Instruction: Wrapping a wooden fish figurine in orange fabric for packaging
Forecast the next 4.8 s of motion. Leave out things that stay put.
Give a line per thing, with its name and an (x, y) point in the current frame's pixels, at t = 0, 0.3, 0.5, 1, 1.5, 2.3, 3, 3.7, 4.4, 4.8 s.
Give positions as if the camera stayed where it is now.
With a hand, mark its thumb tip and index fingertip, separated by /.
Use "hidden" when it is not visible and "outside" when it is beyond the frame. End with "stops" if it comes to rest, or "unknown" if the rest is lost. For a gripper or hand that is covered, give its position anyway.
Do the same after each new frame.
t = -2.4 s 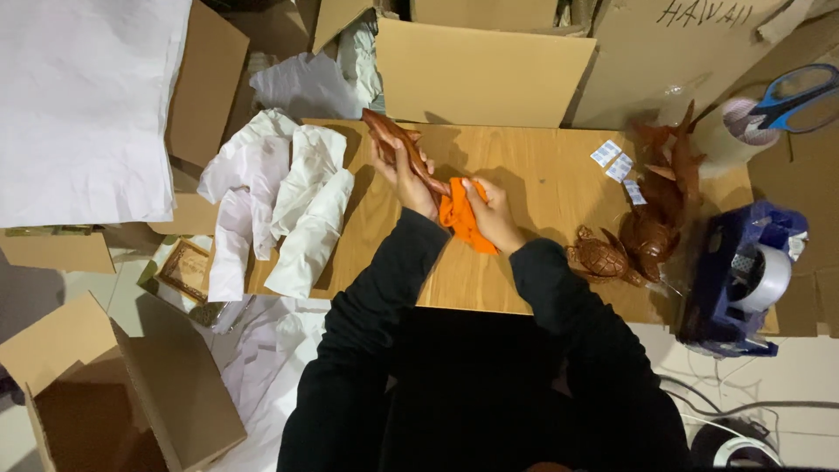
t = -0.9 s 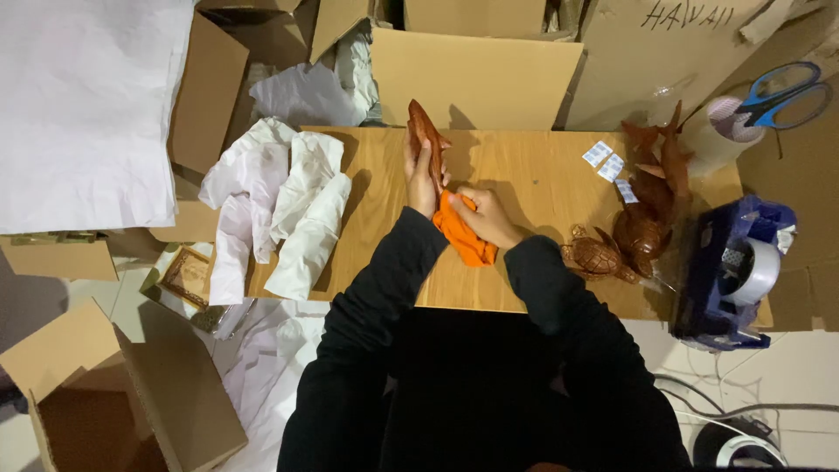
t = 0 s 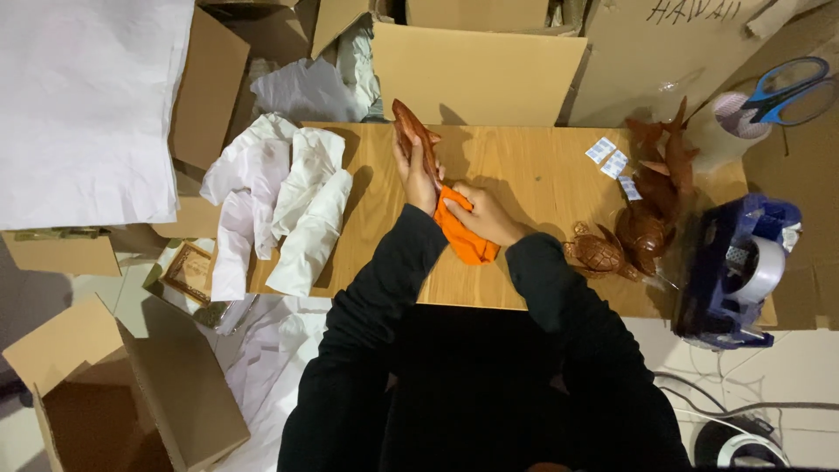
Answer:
wooden shark figurine: (418, 142) (404, 148) (407, 151) (398, 144) (402, 148) (431, 144) (421, 148) (417, 146) (406, 137) (420, 139)
orange cloth: (463, 227) (462, 224) (459, 222) (454, 219) (456, 215) (453, 210) (455, 217) stops
left hand: (419, 135)/(401, 127) (400, 138)/(381, 136) (408, 141)/(385, 140) (394, 133)/(381, 133) (395, 134)/(398, 136) (431, 135)/(440, 142) (417, 133)/(425, 138) (414, 131)/(407, 131) (400, 128)/(379, 121) (415, 129)/(416, 124)
right hand: (444, 196)/(453, 204) (447, 201)/(451, 189) (445, 200)/(450, 184) (438, 194)/(446, 180) (438, 195)/(446, 181) (446, 196)/(439, 175) (445, 197)/(440, 197) (441, 207)/(440, 177) (448, 201)/(440, 178) (453, 193)/(446, 180)

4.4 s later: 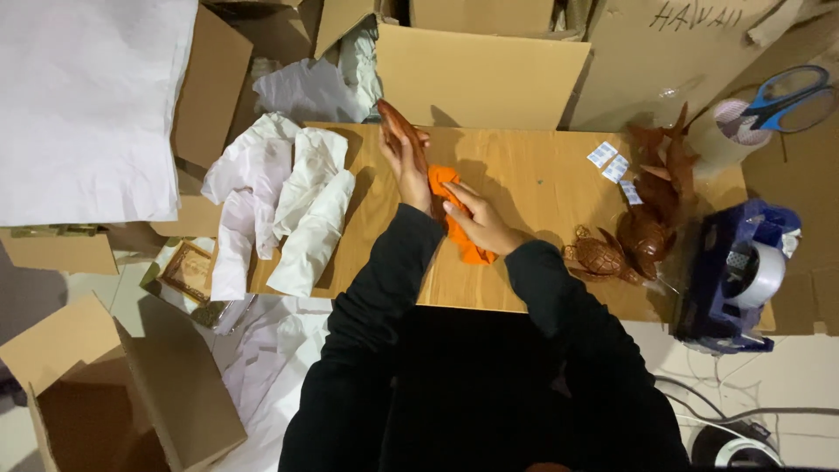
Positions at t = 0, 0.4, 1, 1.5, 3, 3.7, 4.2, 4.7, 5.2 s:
wooden shark figurine: (409, 142) (423, 144) (428, 142) (424, 139) (410, 137) (429, 141) (392, 146) (419, 138) (423, 139)
left hand: (404, 132)/(382, 125) (419, 134)/(419, 129) (429, 139)/(418, 124) (430, 138)/(413, 121) (402, 133)/(420, 132) (423, 141)/(414, 125) (380, 131)/(376, 127) (414, 133)/(426, 127) (426, 135)/(435, 127)
right hand: (451, 207)/(443, 183) (455, 198)/(449, 185) (456, 199)/(450, 186) (456, 199)/(448, 188) (455, 202)/(448, 192) (457, 199)/(450, 189) (456, 198)/(453, 189) (454, 192)/(457, 176) (476, 175)/(468, 175)

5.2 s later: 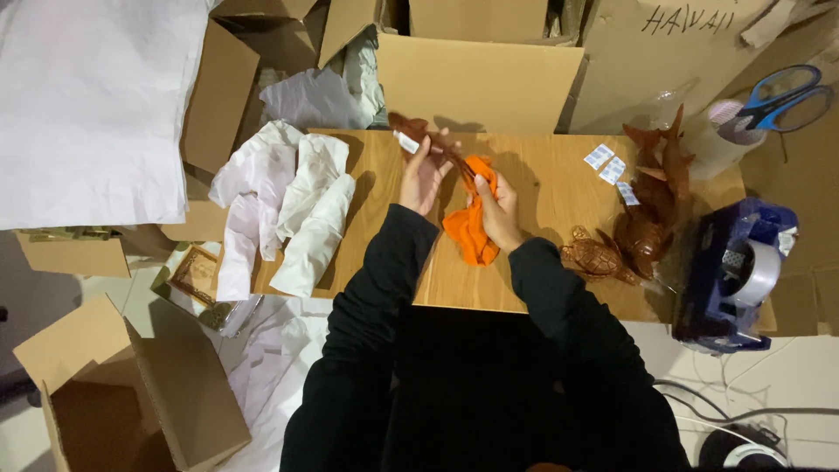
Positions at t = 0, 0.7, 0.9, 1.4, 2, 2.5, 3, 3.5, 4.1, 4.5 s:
wooden shark figurine: (426, 143) (405, 147) (402, 145) (395, 145) (413, 148) (396, 146) (412, 149) (392, 142) (454, 153) (445, 151)
orange cloth: (471, 216) (473, 216) (470, 218) (482, 201) (474, 215) (472, 215) (472, 220) (485, 204) (461, 214) (460, 232)
left hand: (429, 138)/(437, 131) (429, 126)/(408, 132) (422, 125)/(401, 132) (416, 128)/(387, 134) (441, 142)/(406, 139) (423, 136)/(369, 132) (443, 144)/(399, 133) (406, 131)/(372, 130) (451, 148)/(452, 161) (441, 143)/(443, 146)
right hand: (478, 177)/(470, 177) (472, 189)/(472, 185) (466, 193)/(466, 190) (516, 164)/(513, 155) (467, 188)/(468, 180) (478, 182)/(477, 179) (473, 189)/(471, 181) (498, 172)/(504, 165) (459, 198)/(453, 194) (452, 222)/(446, 217)

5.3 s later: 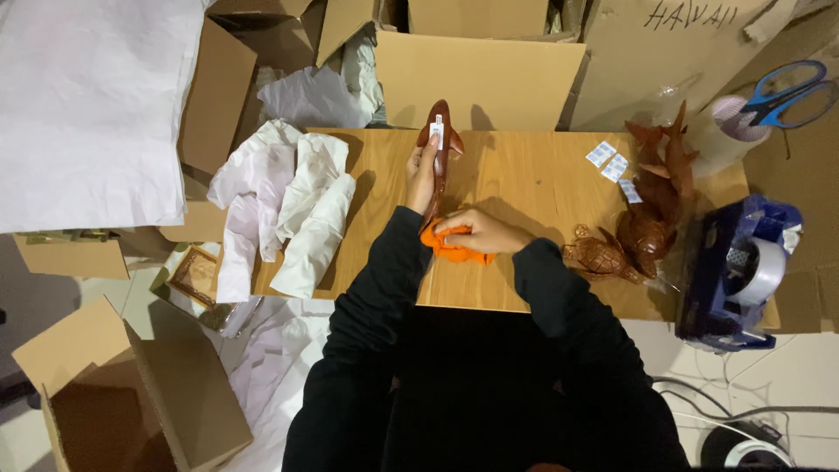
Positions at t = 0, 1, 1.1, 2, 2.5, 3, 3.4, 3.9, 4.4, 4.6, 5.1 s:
wooden shark figurine: (438, 146) (438, 148) (437, 147) (451, 150) (443, 148) (457, 151) (445, 146) (449, 143) (455, 150) (456, 154) (461, 158)
orange cloth: (452, 244) (469, 235) (471, 237) (462, 217) (461, 220) (475, 205) (464, 212) (467, 208) (474, 209) stops
left hand: (435, 141)/(439, 142) (437, 145)/(425, 128) (440, 146)/(426, 127) (444, 146)/(447, 158) (432, 148)/(443, 146) (463, 156)/(457, 133) (448, 149)/(441, 130) (452, 145)/(445, 124) (454, 144)/(457, 129) (460, 152)/(456, 131) (471, 164)/(456, 128)
right hand: (447, 241)/(432, 233) (445, 209)/(447, 216) (447, 212)/(449, 221) (455, 203)/(461, 204) (451, 205)/(463, 209) (465, 187)/(470, 176) (453, 194)/(454, 183) (457, 190)/(460, 174) (469, 190)/(473, 168) (475, 184)/(480, 157) (472, 180)/(476, 151)

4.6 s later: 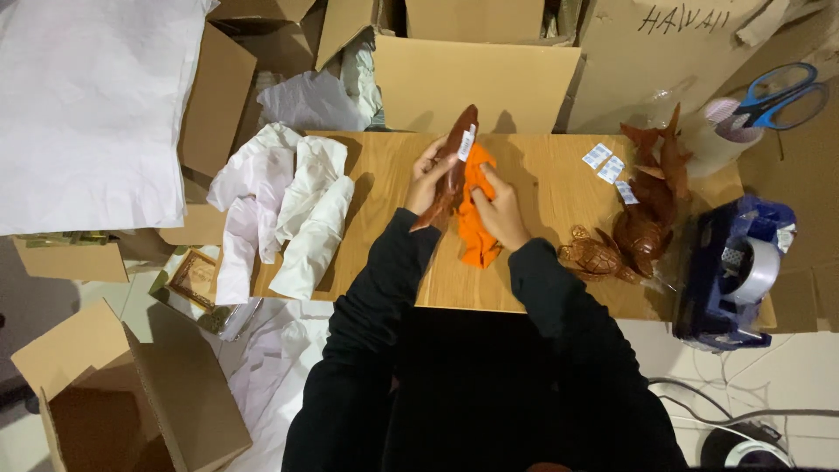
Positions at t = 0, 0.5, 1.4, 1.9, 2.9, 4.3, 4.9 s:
wooden shark figurine: (454, 157) (459, 161) (461, 158) (467, 163) (450, 162) (451, 176) (450, 175)
left hand: (457, 155)/(453, 134) (469, 167)/(454, 132) (466, 157)/(463, 134) (472, 166)/(464, 134) (447, 152)/(454, 136) (440, 170)/(463, 158) (440, 169)/(461, 158)
right hand: (473, 187)/(477, 160) (469, 183)/(474, 154) (473, 192)/(471, 178) (481, 188)/(488, 166) (486, 181)/(488, 169) stops

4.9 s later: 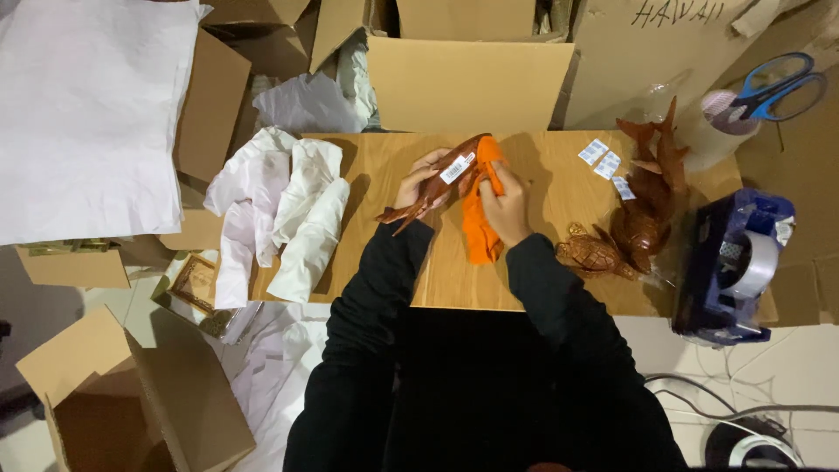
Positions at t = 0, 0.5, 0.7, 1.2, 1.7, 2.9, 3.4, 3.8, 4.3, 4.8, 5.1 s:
wooden shark figurine: (446, 174) (460, 171) (465, 167) (469, 172) (471, 171) (473, 182) (473, 196) (469, 193) (475, 186) (483, 178) (483, 169)
orange cloth: (481, 202) (484, 201) (488, 202) (489, 204) (490, 205) (494, 202) (497, 209) (495, 208) (497, 205) (496, 203) (490, 206)
left hand: (435, 168)/(456, 156) (459, 177)/(465, 145) (469, 186)/(465, 144) (469, 194)/(470, 151) (472, 191)/(473, 151) (469, 200)/(481, 157) (465, 220)/(486, 173) (463, 215)/(484, 171) (470, 210)/(482, 164) (477, 195)/(488, 161) (482, 189)/(478, 146)
right hand: (487, 180)/(488, 165) (494, 180)/(497, 166) (497, 178)/(499, 159) (493, 175)/(498, 148) (483, 165)/(496, 152) (500, 170)/(501, 160) (509, 184)/(507, 191) (505, 178)/(504, 185) (501, 167)/(502, 178) (514, 155)/(507, 152) (479, 163)/(486, 143)

